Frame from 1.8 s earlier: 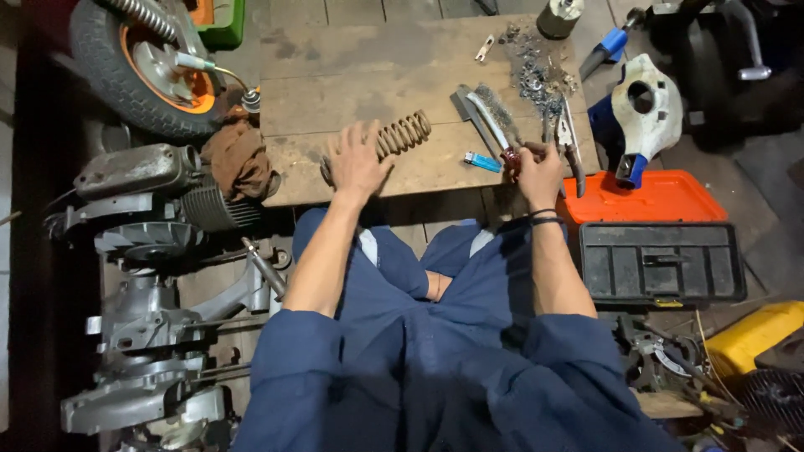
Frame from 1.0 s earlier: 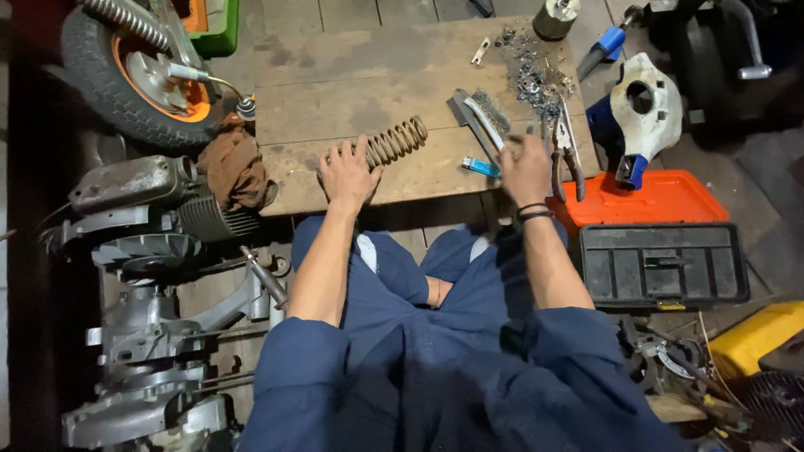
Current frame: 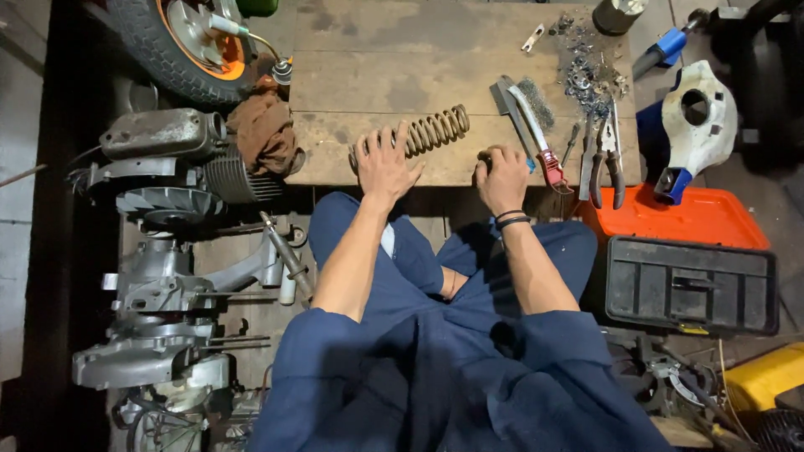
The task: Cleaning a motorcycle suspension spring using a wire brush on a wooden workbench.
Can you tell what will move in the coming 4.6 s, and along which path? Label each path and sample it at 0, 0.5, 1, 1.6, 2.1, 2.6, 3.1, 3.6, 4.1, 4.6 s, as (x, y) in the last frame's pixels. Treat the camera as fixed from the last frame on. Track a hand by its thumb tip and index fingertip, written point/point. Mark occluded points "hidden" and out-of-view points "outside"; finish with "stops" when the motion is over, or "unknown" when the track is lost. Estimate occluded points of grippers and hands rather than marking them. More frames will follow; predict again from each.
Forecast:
rusty coil suspension spring: (411, 139) (411, 143) (411, 142) (409, 135) (408, 131) (408, 128) (379, 78) (354, 81) stops
left hand: (419, 165)/(402, 124) (423, 170)/(404, 130) (421, 164)/(404, 130) (418, 154)/(398, 119) (416, 148)/(397, 118) (415, 144)/(397, 114) (389, 101)/(360, 80) (384, 106)/(359, 94) (382, 107)/(357, 91) (386, 106)/(353, 86)

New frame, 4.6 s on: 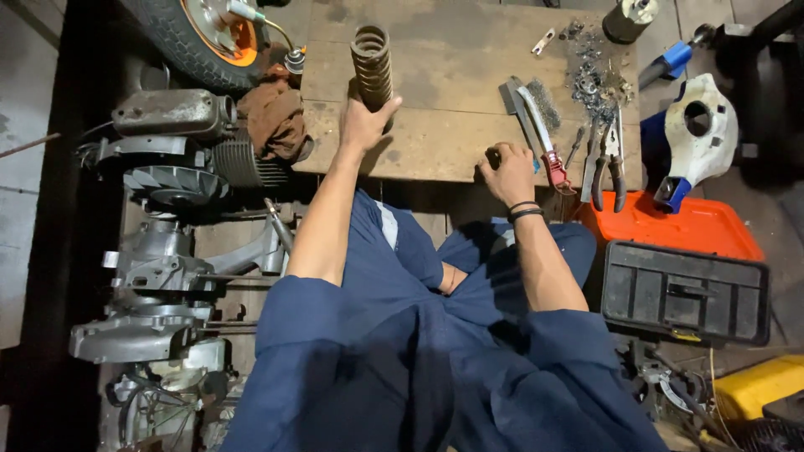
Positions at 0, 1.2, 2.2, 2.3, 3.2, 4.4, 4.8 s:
rusty coil suspension spring: (373, 75) (374, 85) (383, 88) (383, 86) (359, 88) (414, 131) (435, 133)
left hand: (401, 100)/(368, 79) (336, 36)/(342, 25) (341, 37)/(343, 23) (340, 42)/(337, 24) (352, 52)/(346, 46) (372, 97)/(369, 107) (402, 103)/(401, 106)

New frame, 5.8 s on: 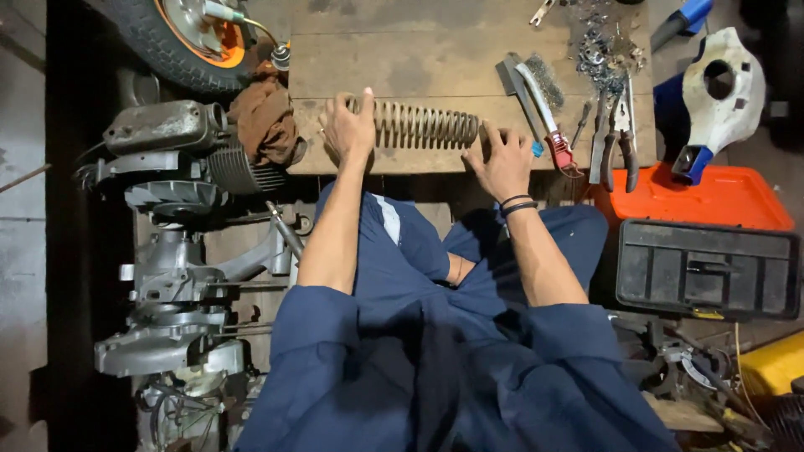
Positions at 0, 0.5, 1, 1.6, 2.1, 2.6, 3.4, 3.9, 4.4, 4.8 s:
wire brush with red handle: (545, 112) (545, 112) (545, 112) (545, 112) (545, 112) (545, 112) (547, 108) (525, 102) (500, 99) (506, 99)
left hand: (371, 91)/(353, 99) (356, 104)/(349, 115) (422, 134)/(403, 113) (429, 134)/(403, 105) (431, 123)/(401, 100) (415, 128)/(391, 102) (417, 128)/(392, 105) stops
right hand: (465, 153)/(485, 122) (472, 159)/(487, 125) (473, 161)/(488, 126) (471, 156)/(487, 125) (471, 158)/(486, 127) (495, 143)/(504, 118) (556, 144)/(570, 128) (521, 134)/(527, 122) (508, 117)/(496, 114) (510, 114)/(495, 113)

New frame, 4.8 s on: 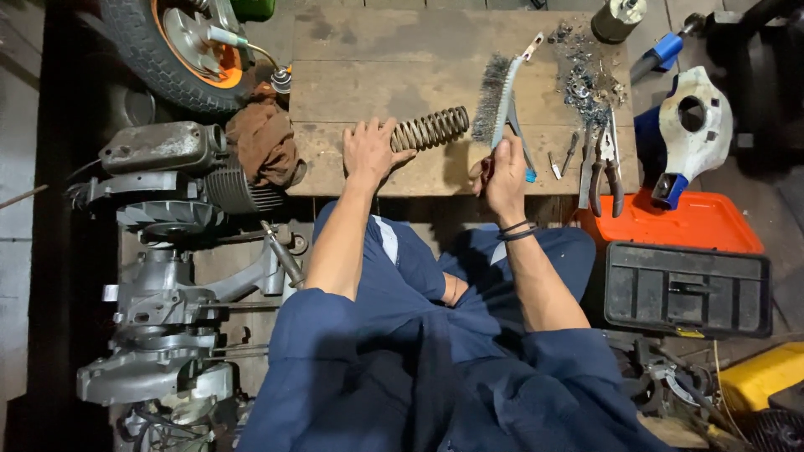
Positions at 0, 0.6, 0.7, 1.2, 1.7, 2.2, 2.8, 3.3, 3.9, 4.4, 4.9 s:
wire brush with red handle: (499, 128) (484, 138) (488, 141) (434, 97) (452, 119) (449, 140) (449, 138) (444, 151) (446, 130) (443, 154) (439, 166)
right hand: (503, 143)/(489, 141) (485, 152)/(484, 149) (488, 154)/(488, 150) (441, 134)/(437, 96) (460, 162)/(454, 126) (459, 177)/(453, 143) (457, 174)/(450, 142) (457, 189)/(449, 158) (455, 166)/(450, 136) (454, 192)/(449, 162) (450, 200)/(443, 172)

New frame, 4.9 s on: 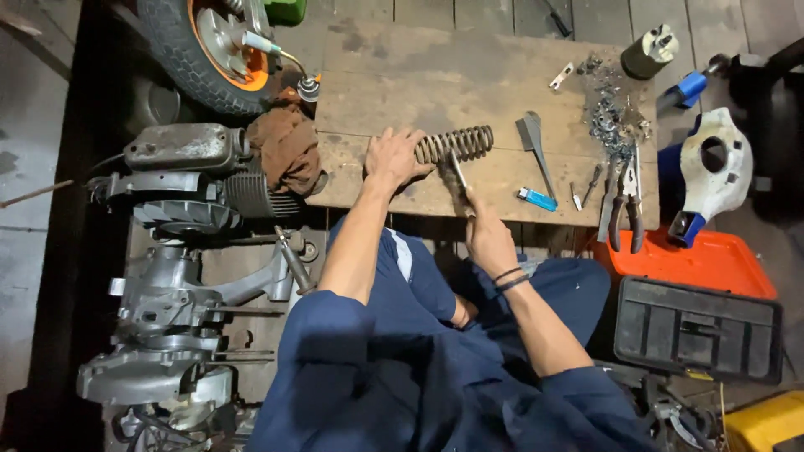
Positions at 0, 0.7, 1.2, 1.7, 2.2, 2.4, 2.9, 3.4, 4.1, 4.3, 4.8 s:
wire brush with red handle: (462, 185) (469, 138) (473, 178) (470, 178) (472, 174) (480, 140) (482, 172) (479, 171) (463, 154) (439, 114) (448, 111)
right hand: (470, 219)/(466, 191) (469, 182)/(466, 146) (477, 215)/(475, 187) (475, 218)/(472, 187) (479, 215)/(477, 179) (480, 185)/(478, 143) (488, 212)/(486, 180) (484, 214)/(483, 181) (467, 195)/(465, 160) (444, 150)/(441, 116) (448, 157)/(449, 114)

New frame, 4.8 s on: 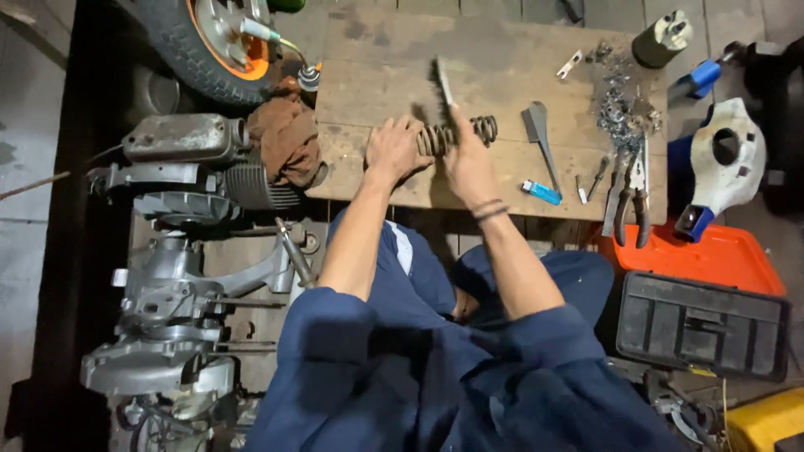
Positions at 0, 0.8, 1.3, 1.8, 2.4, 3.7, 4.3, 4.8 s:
wire brush with red handle: (450, 102) (456, 149) (510, 192) (490, 200) (467, 157) (452, 122) (500, 179) (499, 192)
left hand: (432, 160)/(421, 131) (440, 162)/(418, 135) (436, 165)/(414, 134) (439, 162)/(418, 134) (441, 160)/(419, 135) (439, 159)/(416, 132) (434, 163)/(418, 126) (394, 169)/(379, 136)
right hand: (450, 149)/(451, 105) (460, 187)/(456, 151) (507, 232)/(516, 197) (489, 236)/(496, 203) (470, 198)/(471, 164) (457, 163)/(457, 129) (497, 218)/(507, 185) (494, 225)/(506, 194)

